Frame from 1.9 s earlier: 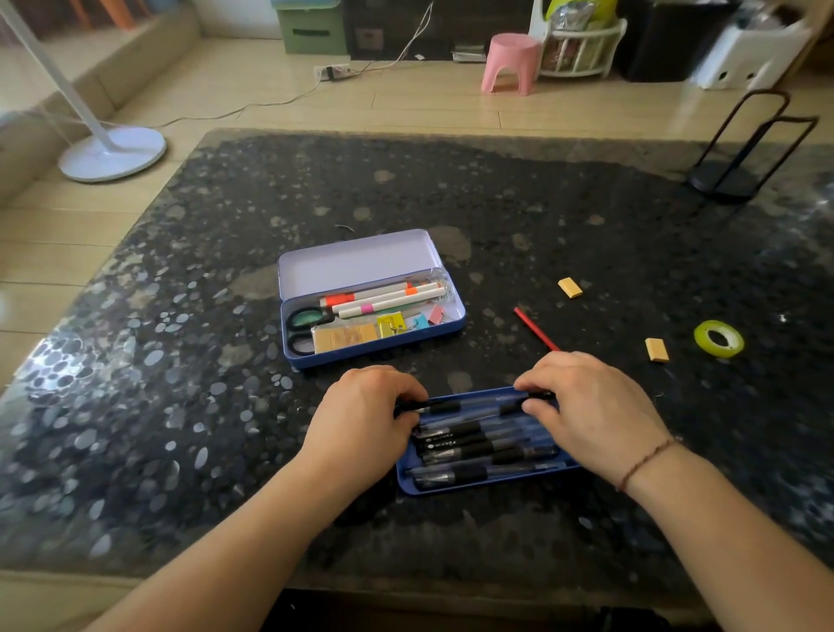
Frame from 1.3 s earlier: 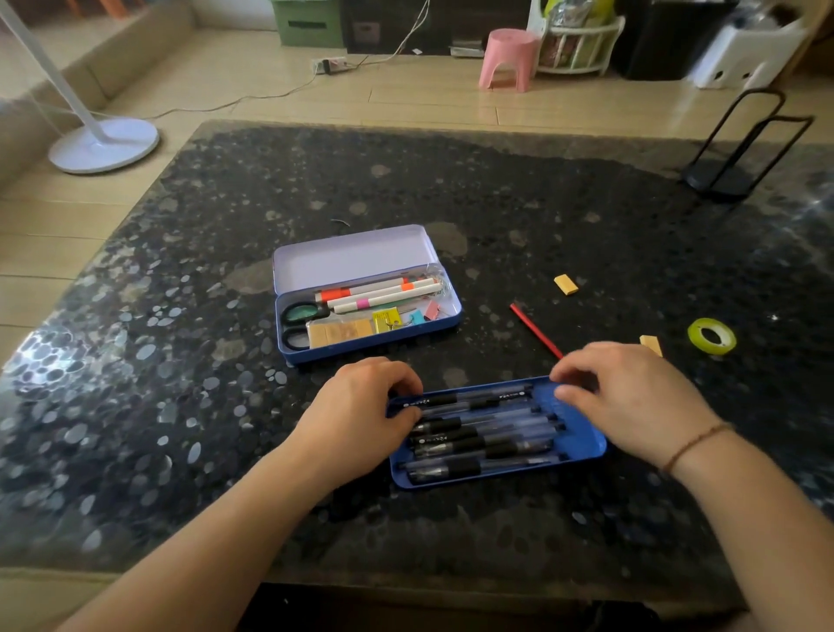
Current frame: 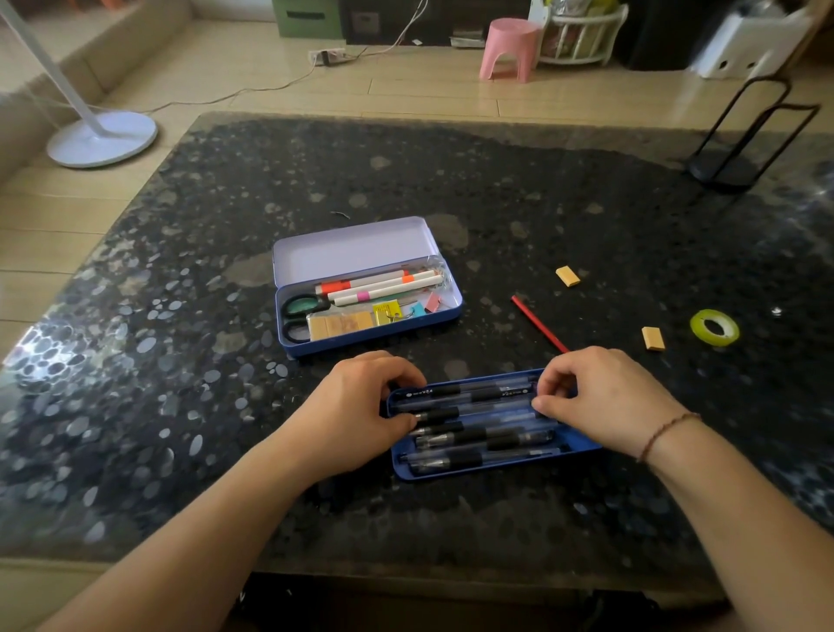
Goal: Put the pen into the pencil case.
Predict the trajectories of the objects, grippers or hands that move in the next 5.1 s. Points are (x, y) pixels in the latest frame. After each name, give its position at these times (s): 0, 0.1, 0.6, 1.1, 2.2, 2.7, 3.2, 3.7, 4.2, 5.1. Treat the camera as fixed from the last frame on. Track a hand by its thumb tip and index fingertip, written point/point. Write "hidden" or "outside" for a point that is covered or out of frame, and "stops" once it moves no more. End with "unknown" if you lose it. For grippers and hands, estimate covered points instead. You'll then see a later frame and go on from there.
black gel pen: (474, 412) (474, 412) (474, 412) (475, 417) (445, 340) (468, 415) stops
left hand: (418, 417)/(431, 382) (418, 416)/(432, 384) (420, 415)/(435, 384) (408, 412)/(427, 386) (460, 353)/(471, 336) (440, 430)/(452, 403) (430, 418)/(440, 405) (435, 434)/(444, 419) (442, 441)/(450, 429) (420, 412)/(428, 403)
right hand: (527, 403)/(536, 401) (527, 405)/(534, 400) (525, 397)/(534, 400) (536, 417)/(538, 411) (489, 377)/(468, 365) (492, 407)/(479, 399) (539, 405)/(546, 409) (525, 421)/(532, 421) (534, 442)/(541, 436) (540, 448)/(562, 453)

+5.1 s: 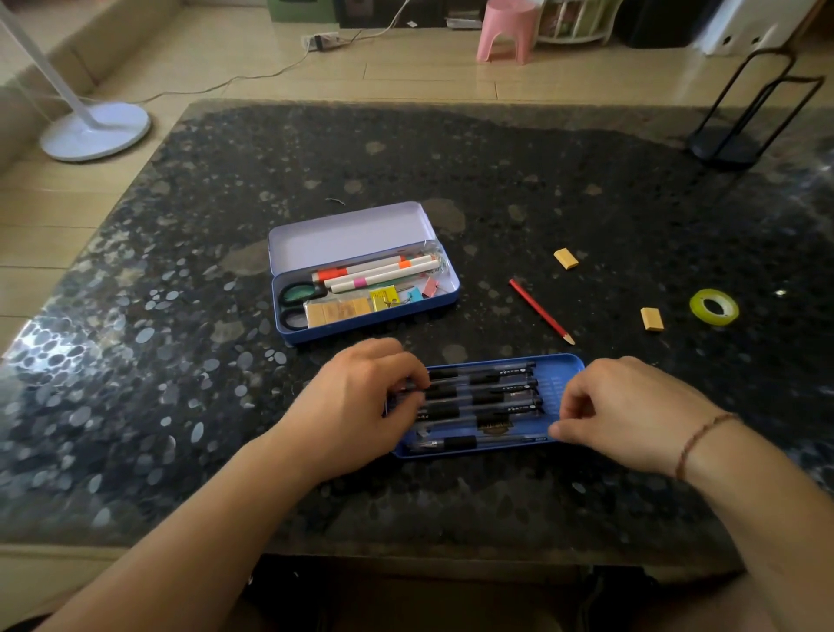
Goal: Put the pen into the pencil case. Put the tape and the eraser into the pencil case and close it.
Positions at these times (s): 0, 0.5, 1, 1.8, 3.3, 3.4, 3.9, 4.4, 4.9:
yellow-green tape roll: (714, 308) (714, 308) (714, 308) (714, 308) (714, 308) (722, 308) (571, 381) (560, 372) (560, 372)
yellow eraser: (652, 319) (652, 319) (652, 319) (652, 319) (652, 319) (652, 319) (652, 319) (660, 323) (576, 417)
left hand: (418, 396)/(426, 387) (421, 437)/(432, 399) (455, 433)/(464, 376) (458, 434)/(473, 371) (514, 479)/(537, 389) (538, 479)/(564, 397) (542, 456)/(555, 412) (517, 447)/(531, 349) (511, 442)/(524, 349)
right hand: (539, 429)/(560, 434) (520, 417)/(559, 438) (539, 394)/(543, 359) (547, 371)/(530, 338) (699, 314)/(707, 273) (705, 326)/(707, 289) (561, 410)/(541, 354) (652, 335)/(654, 305) (568, 402)/(546, 387)

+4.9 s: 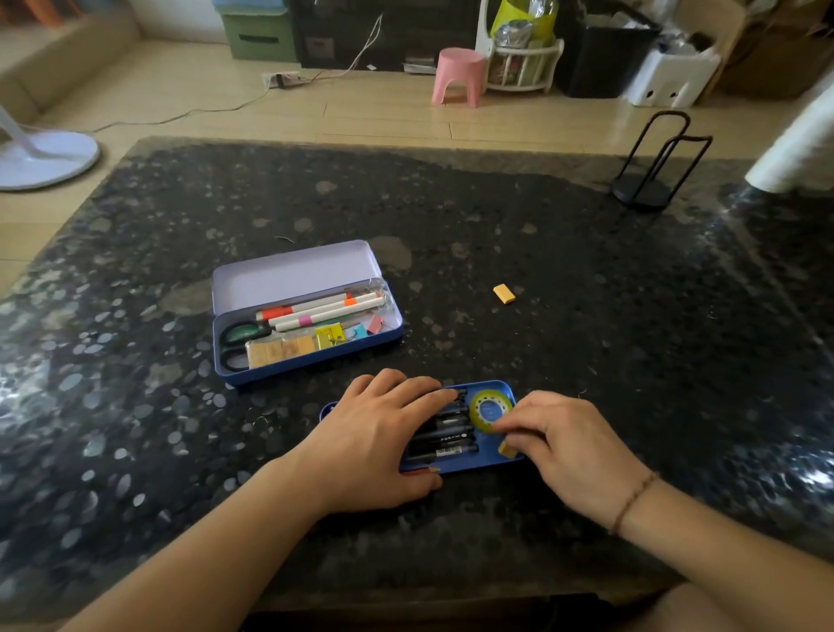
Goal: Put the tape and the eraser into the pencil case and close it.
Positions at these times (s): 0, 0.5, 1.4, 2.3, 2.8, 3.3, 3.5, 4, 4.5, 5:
blue tin pencil case with hinged lid: (306, 314) (306, 314) (306, 314) (306, 314) (306, 314) (306, 314) (306, 314) (310, 309) (317, 327) (323, 327)
blue inner tray: (426, 433) (426, 433) (426, 433) (423, 429) (399, 418) (302, 318) (303, 319) (306, 322) hidden hidden
red pencil: (414, 472) (414, 472) (414, 472) (414, 472) (357, 465) (278, 347) (280, 352) (277, 356) hidden hidden
yellow-green tape roll: (490, 410) (490, 410) (490, 410) (490, 410) (460, 383) (360, 286) (362, 292) (367, 295) hidden hidden
yellow eraser: (508, 448) (503, 437) (493, 433) (493, 433) (470, 412) (369, 307) (371, 314) (374, 316) hidden hidden
yellow eraser: (504, 293) (504, 293) (530, 385) (497, 453) (478, 430) (374, 319) (376, 326) (379, 329) hidden hidden
black gel pen: hidden hidden hidden hidden (372, 392) (278, 300) (279, 306) (278, 306) hidden hidden
black gel pen: hidden hidden hidden hidden (375, 421) (281, 320) (282, 325) (281, 326) hidden hidden
black gel pen: hidden hidden hidden hidden (377, 437) (284, 331) (285, 334) (284, 336) hidden hidden
black gel pen: hidden hidden hidden hidden (380, 450) (285, 339) (286, 343) (287, 344) hidden hidden
left hand: (448, 477)/(459, 384) (447, 475)/(459, 383) (446, 471)/(457, 380) (437, 480)/(448, 371) (343, 483)/(334, 350) (254, 370)/(238, 270) (253, 375)/(238, 276) (214, 268)/(207, 264) (246, 341)/(245, 319) (247, 338)/(220, 351)
right hand: (502, 433)/(482, 420) (498, 437)/(497, 421) (531, 388)/(514, 374) (496, 458)/(499, 394) (472, 458)/(440, 336) (366, 334)/(343, 245) (366, 339)/(344, 255) (354, 241)/(369, 221) (390, 326)/(380, 303) (381, 306)/(400, 291)

